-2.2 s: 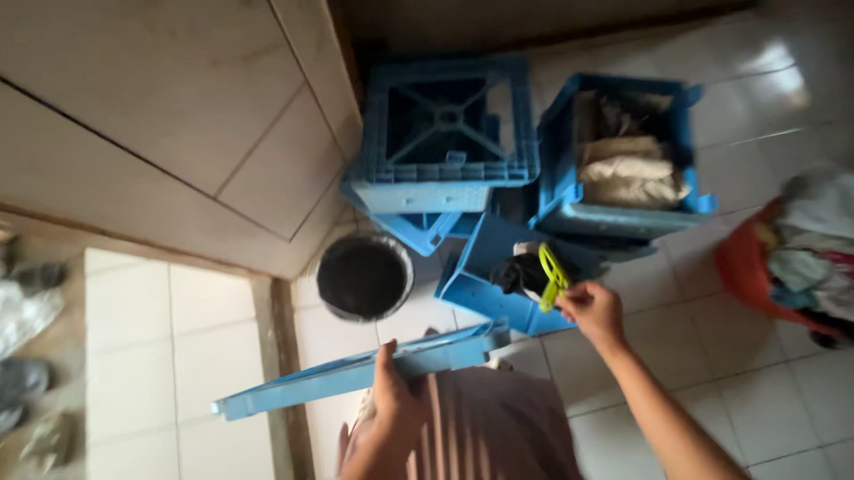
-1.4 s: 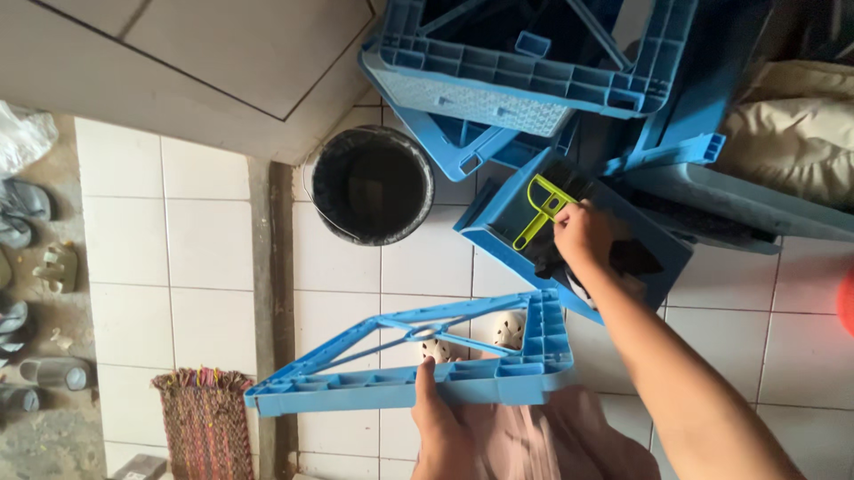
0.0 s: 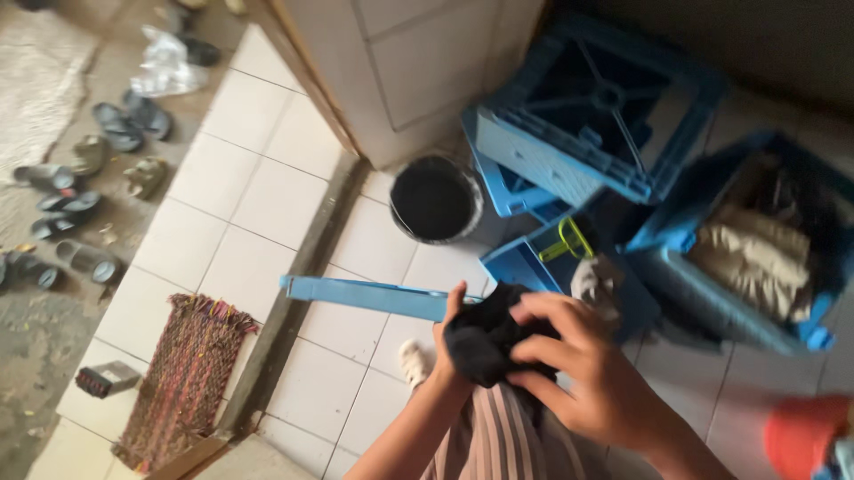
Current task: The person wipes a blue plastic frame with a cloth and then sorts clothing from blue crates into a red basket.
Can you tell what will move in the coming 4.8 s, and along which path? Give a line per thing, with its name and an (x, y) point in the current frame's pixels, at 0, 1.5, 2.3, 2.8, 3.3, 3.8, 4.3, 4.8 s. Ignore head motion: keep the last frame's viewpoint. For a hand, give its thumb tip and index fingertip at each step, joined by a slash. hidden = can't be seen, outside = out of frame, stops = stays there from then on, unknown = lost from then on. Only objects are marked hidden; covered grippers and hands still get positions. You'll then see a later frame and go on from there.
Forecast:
blue square plastic frame: (394, 300) outside outside outside outside outside outside outside
black cloth: (491, 336) (103, 215) (15, 158) outside outside outside outside outside
left hand: (460, 285)/(481, 300) outside/(17, 300) outside outside outside outside outside outside
right hand: (521, 380)/(528, 357) (78, 199)/(77, 196) outside outside outside outside outside outside

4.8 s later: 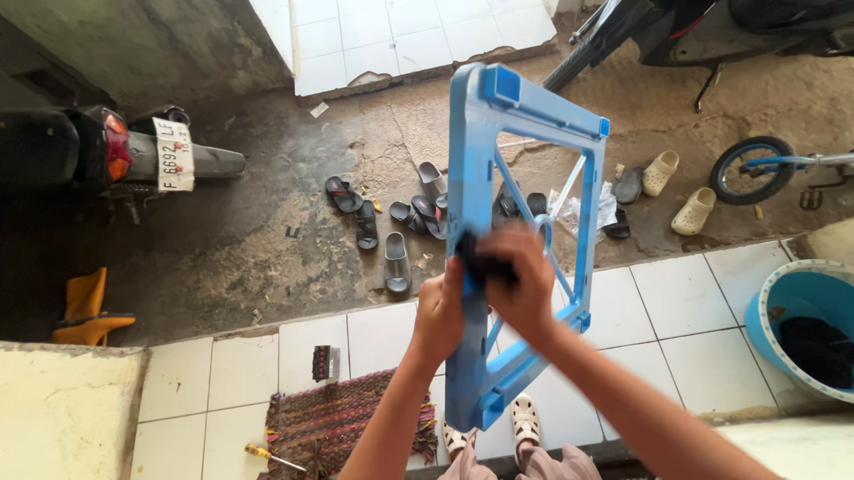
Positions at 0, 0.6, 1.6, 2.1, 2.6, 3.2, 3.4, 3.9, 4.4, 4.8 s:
blue square plastic frame: (536, 235) (486, 221) (524, 200) (490, 180) (479, 172) (539, 182) (536, 178) (551, 183) (514, 163) (539, 177)
black cloth: (484, 264) (470, 334) (518, 316) (540, 347) (566, 304) (586, 303) (532, 360) (575, 302) (589, 295) (597, 329)
left hand: (451, 264)/(479, 291) (431, 234)/(456, 254) (453, 238)/(465, 232) (460, 241)/(465, 224) (429, 252)/(431, 222) (449, 274)/(462, 234) (449, 270)/(462, 230) (441, 274)/(463, 231) (409, 266)/(429, 220) (430, 277)/(454, 230)
right hand: (498, 264)/(490, 247) (487, 341)/(468, 325) (554, 336)/(519, 318) (569, 391)/(547, 375) (618, 338)/(610, 331) (601, 312)/(573, 306) (548, 378)/(520, 378) (588, 315)/(560, 298) (609, 303)/(588, 285) (611, 307)/(580, 290)

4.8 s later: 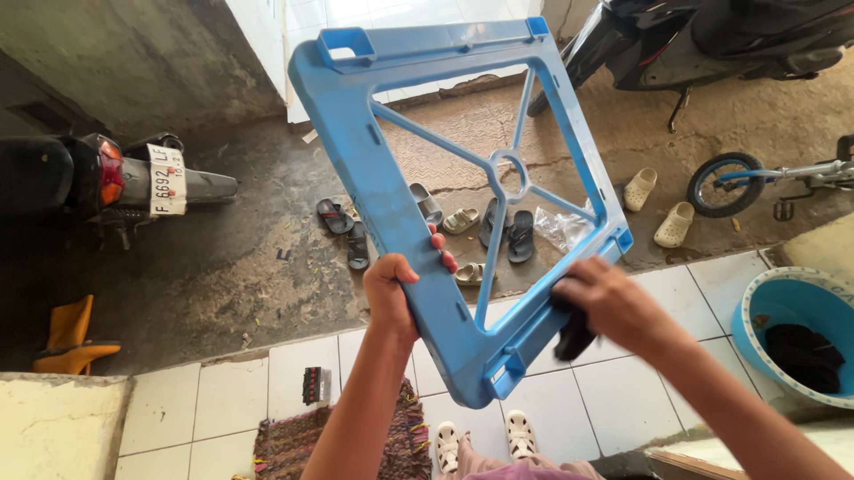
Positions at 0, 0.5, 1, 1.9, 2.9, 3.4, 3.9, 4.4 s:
blue square plastic frame: (507, 176) (502, 197) (509, 193) (565, 188) (514, 278) (507, 327) (448, 362) (462, 326)
black cloth: (572, 323) (547, 338) (536, 340) (538, 290) (525, 301) (534, 311) (500, 379) (490, 358)
left hand: (409, 272)/(432, 229) (425, 277)/(442, 239) (430, 284)/(446, 241) (385, 256)/(463, 216) (429, 303)/(412, 257) (434, 341)/(438, 330) (416, 381)/(418, 376) (398, 384)/(410, 369)
right hand: (585, 301)/(555, 285) (558, 332)/(532, 325) (561, 346)/(525, 341) (541, 295)/(532, 286) (521, 305)/(507, 298) (537, 309)/(534, 305) (485, 405)/(475, 380) (500, 361)/(491, 336)

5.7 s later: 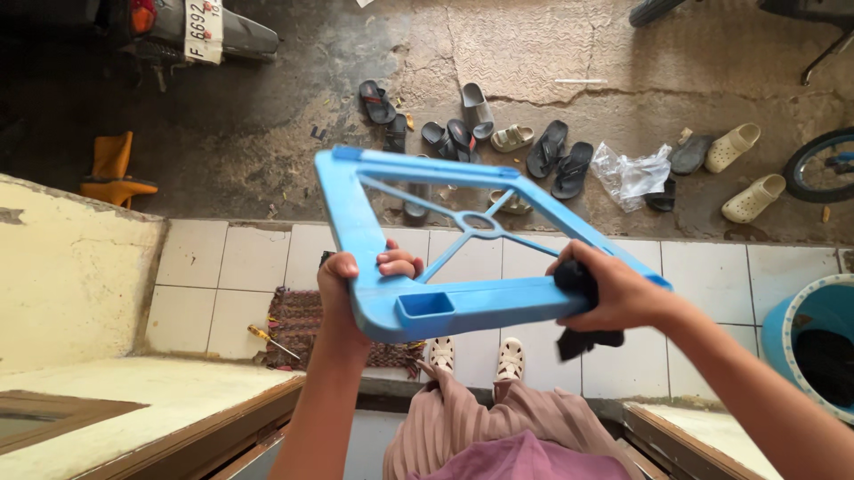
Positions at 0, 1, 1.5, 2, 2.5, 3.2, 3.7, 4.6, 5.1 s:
blue square plastic frame: (478, 224) (511, 126) (496, 164) (515, 147) (464, 186) (463, 224) (546, 220) (613, 220) (561, 143)
black cloth: (582, 304) (548, 292) (559, 288) (510, 283) (640, 281) (759, 246) (797, 233) (686, 408) (556, 326)
left hand: (353, 272)/(385, 248) (355, 264)/(404, 237) (363, 264)/(394, 252) (368, 270)/(400, 244) (346, 257)/(370, 253) (329, 257)/(358, 259) (357, 209)/(403, 215) (527, 239)/(564, 250) (471, 243)/(510, 229)
right hand: (566, 321)/(556, 266) (540, 248)/(577, 206) (582, 281)/(576, 261) (471, 290)/(466, 260) (646, 284)/(649, 276) (785, 238)/(785, 230) (838, 181)/outside (696, 392)/(707, 389) (577, 348)/(563, 327)

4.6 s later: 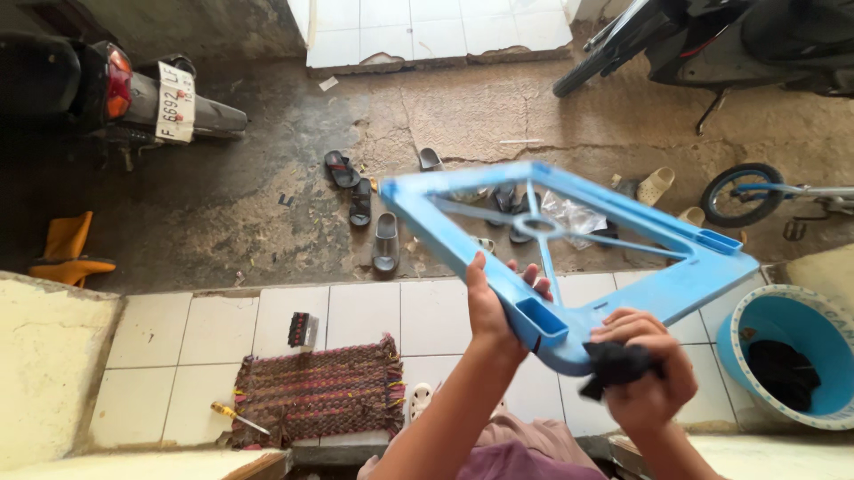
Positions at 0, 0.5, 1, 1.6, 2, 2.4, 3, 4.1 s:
blue square plastic frame: (539, 225) (490, 170) (480, 187) (436, 155) (452, 144) (455, 178) (430, 236) (445, 223)
black cloth: (614, 365) (506, 320) (461, 270) (442, 326) (451, 317) (481, 314) (526, 341) (535, 313)
left hand: (476, 254)/(510, 263) (426, 258)/(461, 247) (433, 269)/(453, 258) (418, 266)/(421, 237) (434, 267)/(436, 237) (426, 255)/(432, 236) (403, 266)/(411, 264) (411, 273)/(422, 262)
right hand: (618, 349)/(627, 347) (526, 337)/(511, 319) (470, 271)/(453, 252) (464, 325)/(439, 310) (474, 317)/(448, 317) (478, 319)/(468, 306) (547, 332)/(527, 329) (535, 313)/(540, 302)

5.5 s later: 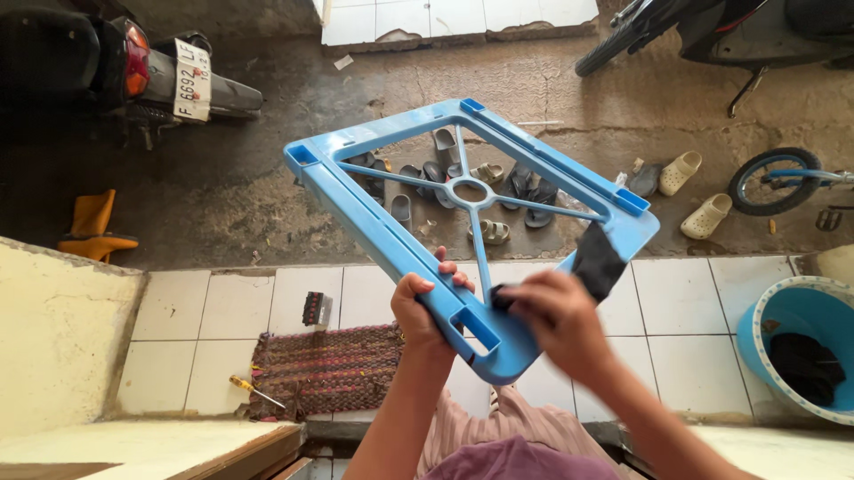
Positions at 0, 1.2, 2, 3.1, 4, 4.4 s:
blue square plastic frame: (468, 191) (492, 137) (411, 138) (397, 128) (379, 151) (389, 167)
black cloth: (574, 276) (614, 288) (592, 319) (515, 295) (555, 282) (522, 276)
left hand: (428, 285)/(441, 250) (366, 252)/(405, 219) (428, 249)/(416, 210) (401, 281)/(393, 232) (403, 250)/(389, 218) (416, 249)/(400, 222)
right hand: (519, 311)/(507, 296) (682, 222)/(638, 204) (610, 260)/(576, 266) (526, 316)/(490, 297) (553, 310)/(542, 301) (515, 291)/(512, 270)

